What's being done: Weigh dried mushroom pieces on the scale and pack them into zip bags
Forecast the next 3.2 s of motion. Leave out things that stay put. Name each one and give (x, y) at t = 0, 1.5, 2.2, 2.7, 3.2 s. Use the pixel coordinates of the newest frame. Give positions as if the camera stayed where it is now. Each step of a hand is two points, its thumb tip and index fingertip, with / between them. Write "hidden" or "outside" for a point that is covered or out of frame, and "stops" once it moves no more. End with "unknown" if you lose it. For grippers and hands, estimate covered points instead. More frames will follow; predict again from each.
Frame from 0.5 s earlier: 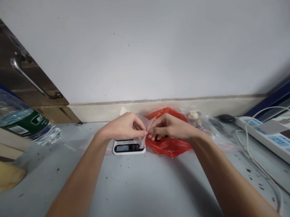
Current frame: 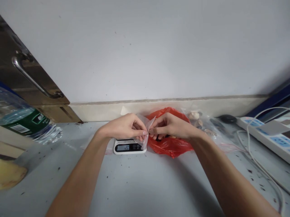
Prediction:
clear zip bag with dark and pale mushroom pieces: (144, 131) (157, 113) (166, 107) (154, 93) (99, 122)
left hand: (147, 135)/(145, 142) (143, 103)/(137, 93) (163, 97)/(162, 97) (138, 87)/(136, 83) (93, 120)/(87, 124)
right hand: (149, 135)/(149, 138) (165, 126)/(157, 103) (183, 120)/(176, 111) (161, 116)/(163, 115) (103, 134)/(102, 137)

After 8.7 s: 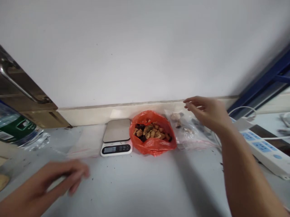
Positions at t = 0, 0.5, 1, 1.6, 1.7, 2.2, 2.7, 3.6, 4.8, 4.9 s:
clear zip bag with brown mushroom pieces: (199, 131) (199, 131) (177, 129) (141, 125) (137, 124) (139, 131) (137, 128) (141, 114) (78, 143) (81, 141)
right hand: (185, 105)/(180, 107) (197, 127)/(197, 124) unknown

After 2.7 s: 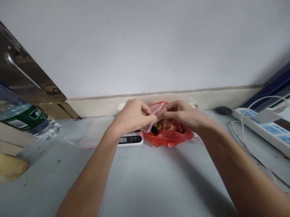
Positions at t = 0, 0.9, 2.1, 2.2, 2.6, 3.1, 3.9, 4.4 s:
clear zip bag with brown mushroom pieces: (153, 116) (157, 101) (87, 132) (89, 131) (92, 133) (96, 134) stops
left hand: (149, 117)/(147, 125) (141, 90)/(137, 88) (89, 117)/(84, 126) (91, 120)/(83, 128) (97, 132)/(95, 127) (107, 131)/(109, 120) (152, 115)/(153, 109) (160, 113)/(158, 117)
right hand: (155, 117)/(166, 121) (173, 117)/(167, 114) (90, 134)/(93, 136) (87, 145)/(92, 145) (98, 150)/(92, 150) unknown

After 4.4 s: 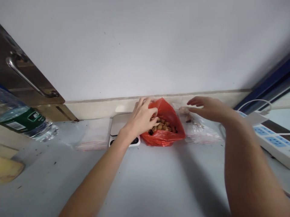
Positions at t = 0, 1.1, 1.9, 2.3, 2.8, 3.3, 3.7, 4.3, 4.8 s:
clear zip bag with pale mushroom pieces: (195, 124) hidden hidden (192, 112) (171, 115) (146, 108) (145, 118) (141, 119) (148, 112)
left hand: (155, 116)/(153, 119) (155, 110)/(160, 110) (153, 108)/(159, 107) (153, 106)/(158, 103) (156, 98)/(154, 102) (125, 96)/(125, 89) (151, 123)/(147, 130) (142, 119)/(132, 125) (145, 110)/(142, 118)

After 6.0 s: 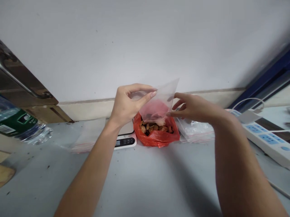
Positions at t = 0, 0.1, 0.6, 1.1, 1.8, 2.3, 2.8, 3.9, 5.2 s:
clear zip bag with pale mushroom pieces: (158, 102) (156, 102) (126, 86) (41, 123) (74, 139) (80, 136) stops
clear zip bag with dark mushroom pieces: hidden hidden hidden (191, 122) (191, 122) (191, 122) (191, 122) (191, 121) (130, 110)
left hand: (157, 93)/(158, 93) (156, 94)/(158, 94) (124, 77)/(123, 85) (75, 114)/(71, 125) (97, 137)/(102, 126) (116, 115)/(118, 114) (138, 115)/(141, 110) (155, 121)/(156, 120) (121, 93)/(116, 94)
right hand: (164, 114)/(166, 105) (164, 114)/(165, 107) (149, 106)/(156, 105) (89, 123)/(87, 128) (92, 157)/(82, 159) (145, 123)/(141, 128) (159, 121)/(153, 122) (183, 116)/(183, 113) (141, 117)/(153, 118)

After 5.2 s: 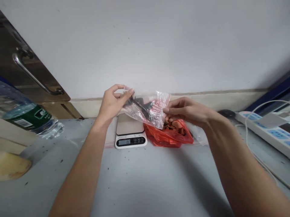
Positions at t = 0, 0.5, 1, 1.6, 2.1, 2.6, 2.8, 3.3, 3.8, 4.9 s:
clear zip bag with dark mushroom pieces: (146, 108) (147, 120) (145, 118) (150, 110) (159, 102) (174, 97) (169, 92) (169, 91) (163, 99) (99, 133)
left hand: (134, 90)/(129, 91) (155, 120)/(146, 125) (141, 120)/(140, 127) (141, 99)/(142, 99) (147, 93)/(141, 86) (167, 85)/(167, 83) (161, 85)/(159, 80) (157, 89)/(155, 87) (152, 88)/(144, 87) unknown
right hand: (159, 116)/(169, 118) (144, 123)/(157, 123) (147, 119)/(157, 123) (148, 123)/(145, 104) (180, 123)/(187, 128) (178, 110)/(176, 108) (180, 103)/(179, 106) (179, 100)/(186, 104) (173, 104)/(179, 102) (98, 150)/(104, 147)

